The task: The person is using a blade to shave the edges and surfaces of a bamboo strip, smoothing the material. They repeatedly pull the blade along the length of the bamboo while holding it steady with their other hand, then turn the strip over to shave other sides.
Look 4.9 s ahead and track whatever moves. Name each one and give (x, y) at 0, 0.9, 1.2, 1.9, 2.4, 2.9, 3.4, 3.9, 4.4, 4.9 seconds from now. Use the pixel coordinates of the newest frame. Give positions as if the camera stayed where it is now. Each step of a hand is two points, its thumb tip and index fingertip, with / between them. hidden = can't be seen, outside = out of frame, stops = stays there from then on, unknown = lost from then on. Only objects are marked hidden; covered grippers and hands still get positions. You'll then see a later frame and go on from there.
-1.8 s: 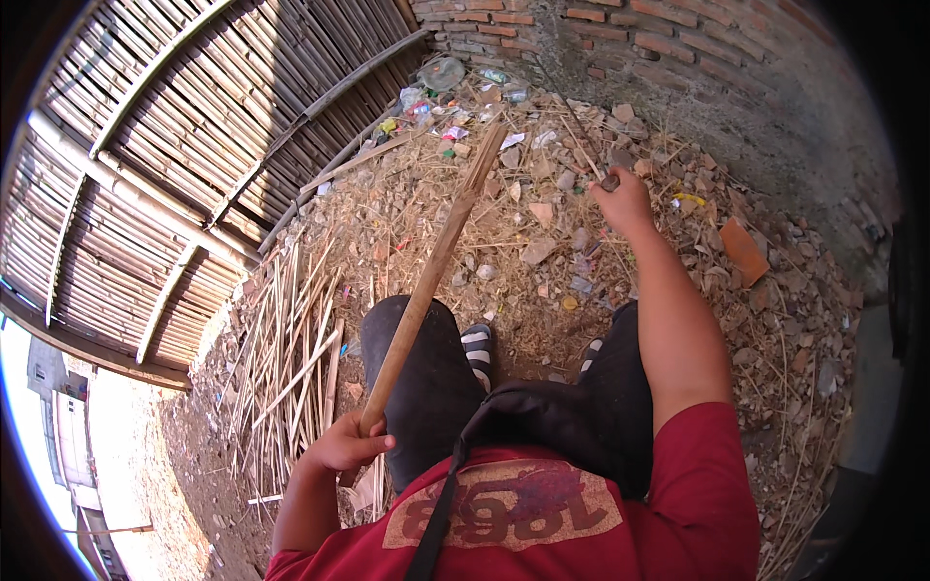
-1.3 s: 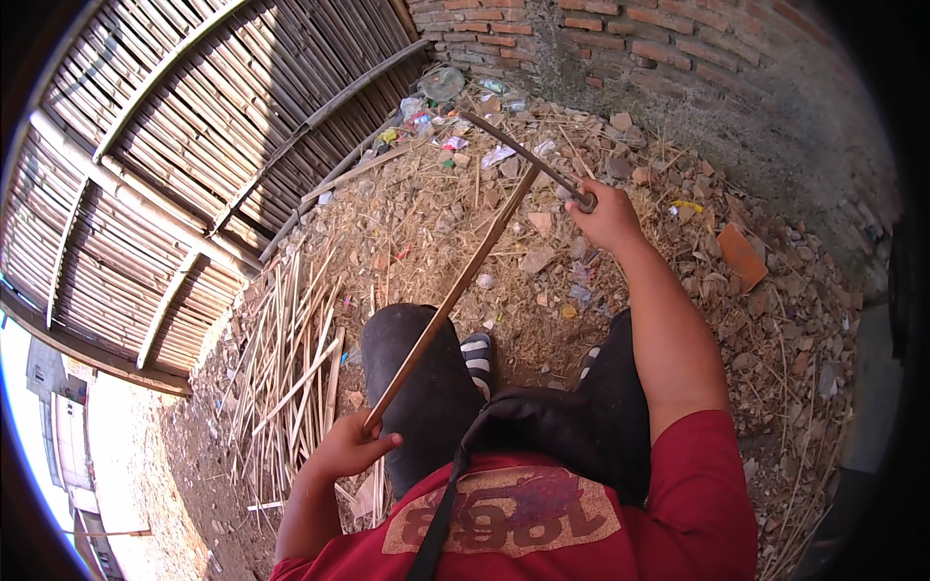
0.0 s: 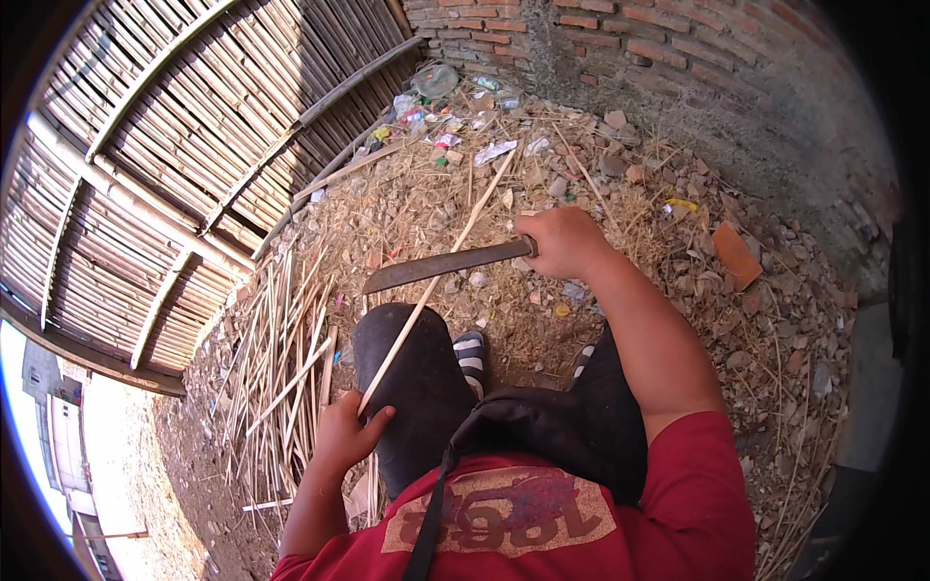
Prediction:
long flat bamboo strip: (434, 282) (437, 307) (432, 301) (425, 298) (428, 304) (417, 303) (423, 308) (430, 307) (435, 302) (251, 180)
dark steel machete: (448, 263) (539, 140) (500, 168) (462, 219) (469, 209) (472, 208) (465, 225) (479, 198) (541, 127) (586, 99)
left hand: (390, 413)/(362, 418) (384, 462)/(363, 455) (381, 465)/(359, 457) (392, 457)/(369, 449) (400, 453)/(375, 447) (399, 450)/(375, 446) (402, 452)/(377, 448) (401, 454)/(373, 451) (398, 451)/(374, 447) (284, 292)/(311, 291)
right hand: (530, 254)/(535, 240) (573, 200)/(585, 193) (564, 211)/(574, 203) (547, 232)/(549, 217) (546, 227)/(547, 212) (553, 225)/(553, 210) (544, 233)/(542, 218) (552, 224)/(551, 207) (564, 196)/(579, 185) (574, 180)/(590, 189)

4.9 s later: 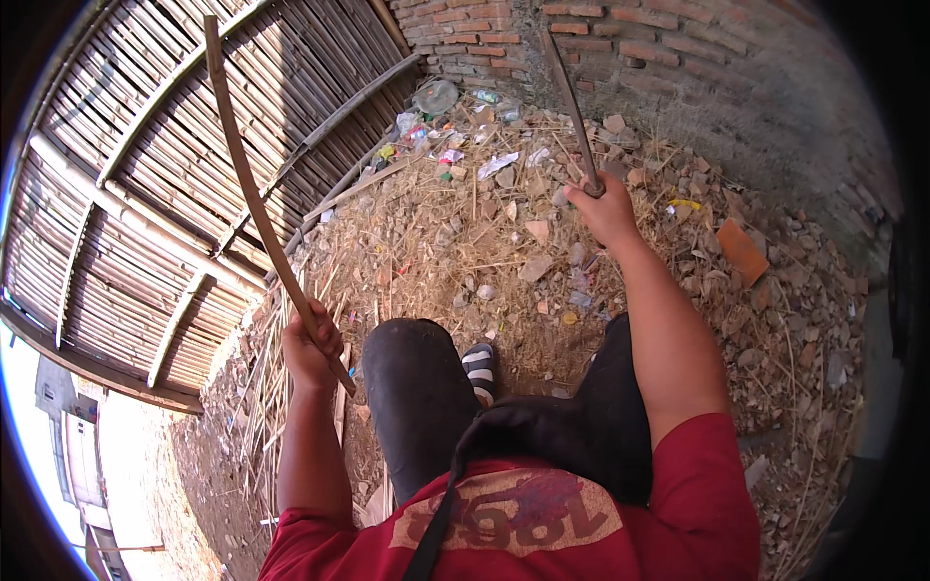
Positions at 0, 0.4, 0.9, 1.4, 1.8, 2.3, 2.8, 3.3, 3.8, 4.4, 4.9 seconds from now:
long flat bamboo strip: (256, 208) (342, 180) (366, 170) (399, 191) (426, 225) (432, 261) (444, 265) (442, 296) (441, 317) (443, 325) (449, 310)
dark steel machete: (573, 107) (547, 119) (495, 156) (519, 146) (544, 142) (547, 146) (580, 137) (458, 240) (437, 298) (474, 247) (448, 281)
left hand: (293, 312)/(318, 311) (413, 199)/(417, 204) (463, 204)/(461, 207) (460, 209)/(460, 215) (336, 276)/(314, 249) (290, 295)/(280, 255) (313, 315)/(308, 299) (372, 383)/(353, 401) (382, 406)/(363, 427) (378, 407)/(357, 426) (383, 406)/(366, 424)
right hand: (567, 189)/(583, 197) (546, 201)/(552, 208) (527, 244)/(527, 231) (541, 247)/(534, 226) (569, 245)/(560, 222) (584, 251)/(560, 219) (587, 200)/(591, 201) (527, 275)/(538, 259) (508, 316)/(516, 302) (534, 282)/(533, 265) (521, 293)/(525, 279)

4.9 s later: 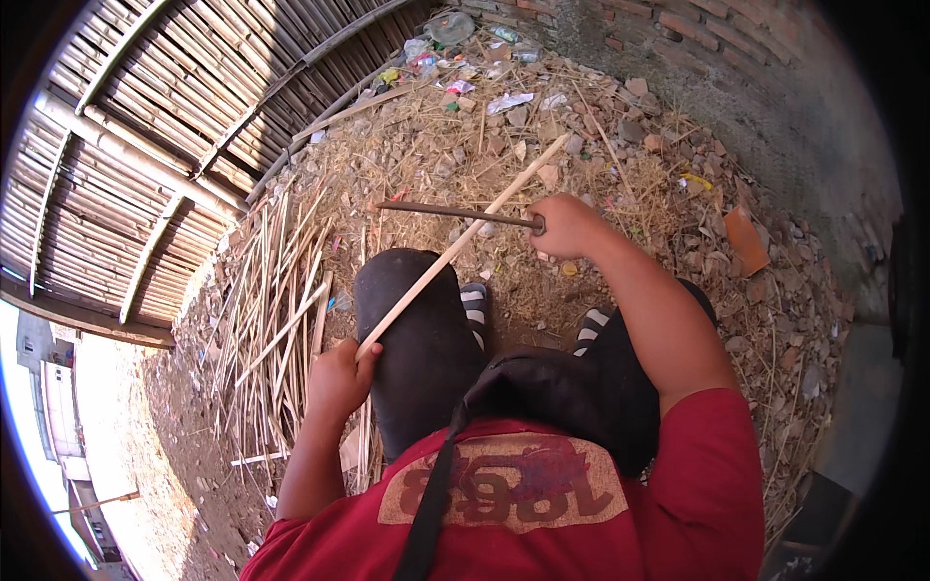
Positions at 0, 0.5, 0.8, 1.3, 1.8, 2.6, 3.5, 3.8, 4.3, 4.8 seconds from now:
long flat bamboo strip: (458, 244) (452, 248) (454, 250) (445, 223) (449, 240) (444, 242) (444, 254) (444, 242) (447, 235) (454, 250)
dark steel machete: (458, 212) (492, 172) (515, 160) (503, 144) (535, 118) (477, 190) (515, 152) (510, 155) (496, 158) (466, 201)
left hand: (376, 345)/(354, 364) (373, 343)/(348, 362) (373, 339)/(347, 359) (369, 339)/(351, 361) (368, 350)/(350, 362) (359, 358)/(349, 358) (363, 347)/(348, 356) stops
right hand: (537, 236)/(540, 222) (557, 218)/(555, 208) (563, 220)/(560, 205) (560, 204)/(561, 196) (575, 190)/(583, 172) (549, 229)/(545, 212) (556, 216)/(559, 201) (550, 218)/(554, 203) (563, 213)/(559, 203) (537, 245)/(537, 227)

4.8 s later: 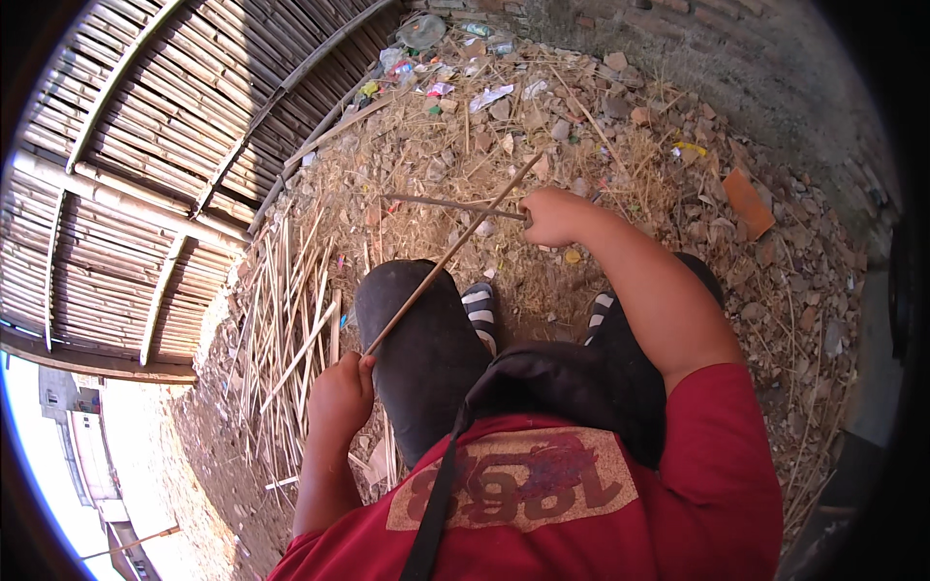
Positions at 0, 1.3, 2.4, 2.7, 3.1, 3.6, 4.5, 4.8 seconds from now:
long flat bamboo strip: (448, 256) (443, 246) (439, 236) (435, 243) stops
dark steel machete: (455, 205) (436, 224) (446, 187) (467, 175) (486, 162) (475, 160) (461, 176) (449, 183)
left hand: (367, 358)/(358, 373) (368, 355)/(364, 372) (367, 355)/(363, 372) (364, 351)/(360, 366) (363, 351)/(358, 366) (365, 353)/(361, 369) (385, 353)/(368, 371) (394, 353)/(372, 367)
right hand: (531, 239)/(529, 220) (521, 240)/(515, 222) (531, 228)/(521, 211) (539, 220)/(537, 206) (549, 210)/(549, 195) (544, 212)/(544, 199) (524, 213)/(540, 202) (513, 228)/(521, 213)

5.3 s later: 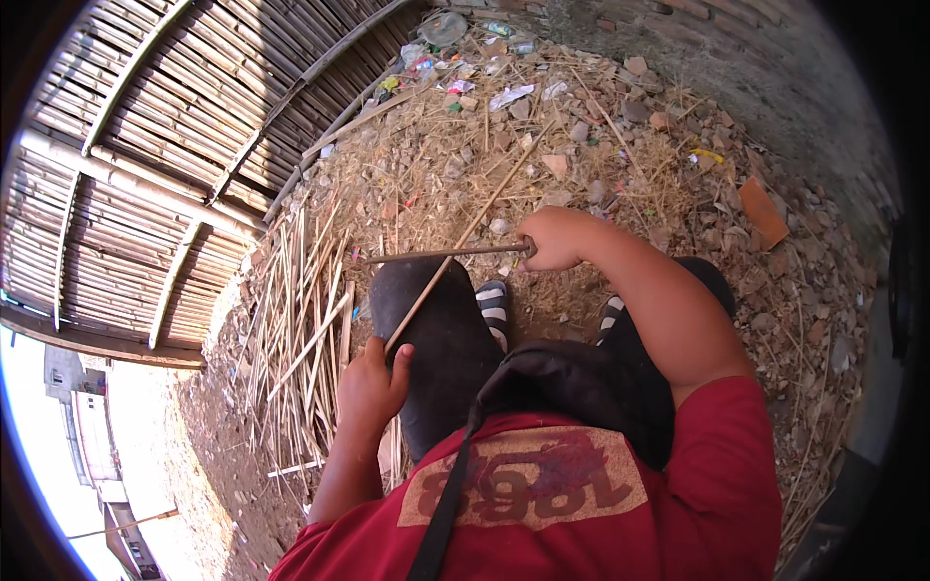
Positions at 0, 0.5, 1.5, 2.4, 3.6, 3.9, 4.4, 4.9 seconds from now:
dark steel machete: (449, 253) (471, 188) (465, 193) (446, 230) (497, 161) (454, 217) (455, 231) (475, 197)
left hand: (406, 347)/(383, 358) (392, 343)/(384, 353) (391, 336)/(383, 353) (386, 333)/(384, 354) (388, 335)/(384, 353) (386, 331)/(383, 351) (384, 328)/(384, 356) (383, 319)/(384, 350)
right hand: (526, 269)/(530, 250) (538, 233)/(546, 219) (531, 235)/(537, 218) (534, 241)/(530, 228) (557, 212)/(555, 201) (542, 228)/(541, 206) (539, 243)/(540, 216) (542, 233)/(542, 220)

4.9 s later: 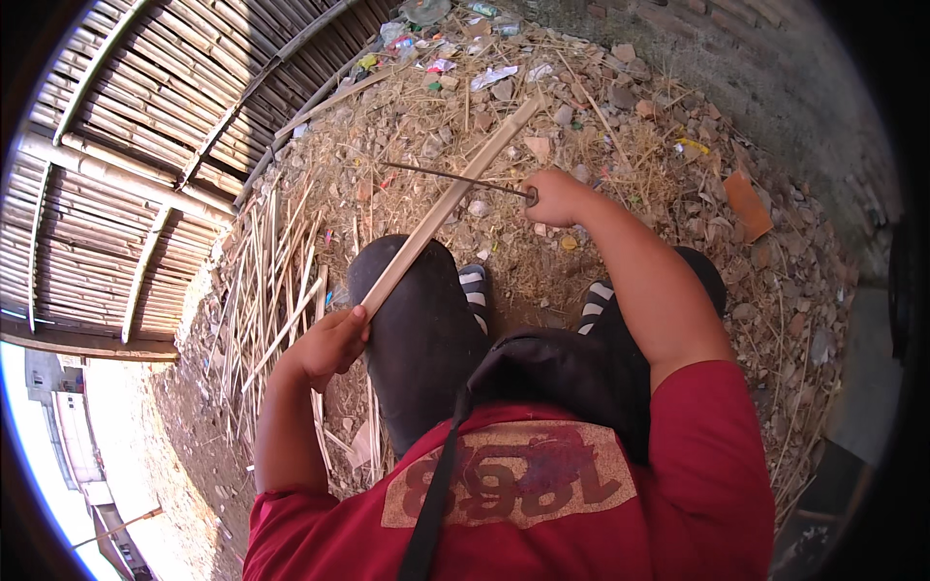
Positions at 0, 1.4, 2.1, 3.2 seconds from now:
dark steel machete: (458, 177) (423, 222) (401, 238) (530, 65)
left hand: (361, 308)/(362, 340) (365, 320)/(360, 341) (398, 329)/(368, 344) (366, 318)/(357, 341)
right hand: (529, 216)/(528, 203) (515, 223)/(516, 211) (500, 237)/(501, 223) (551, 145)/(572, 132)

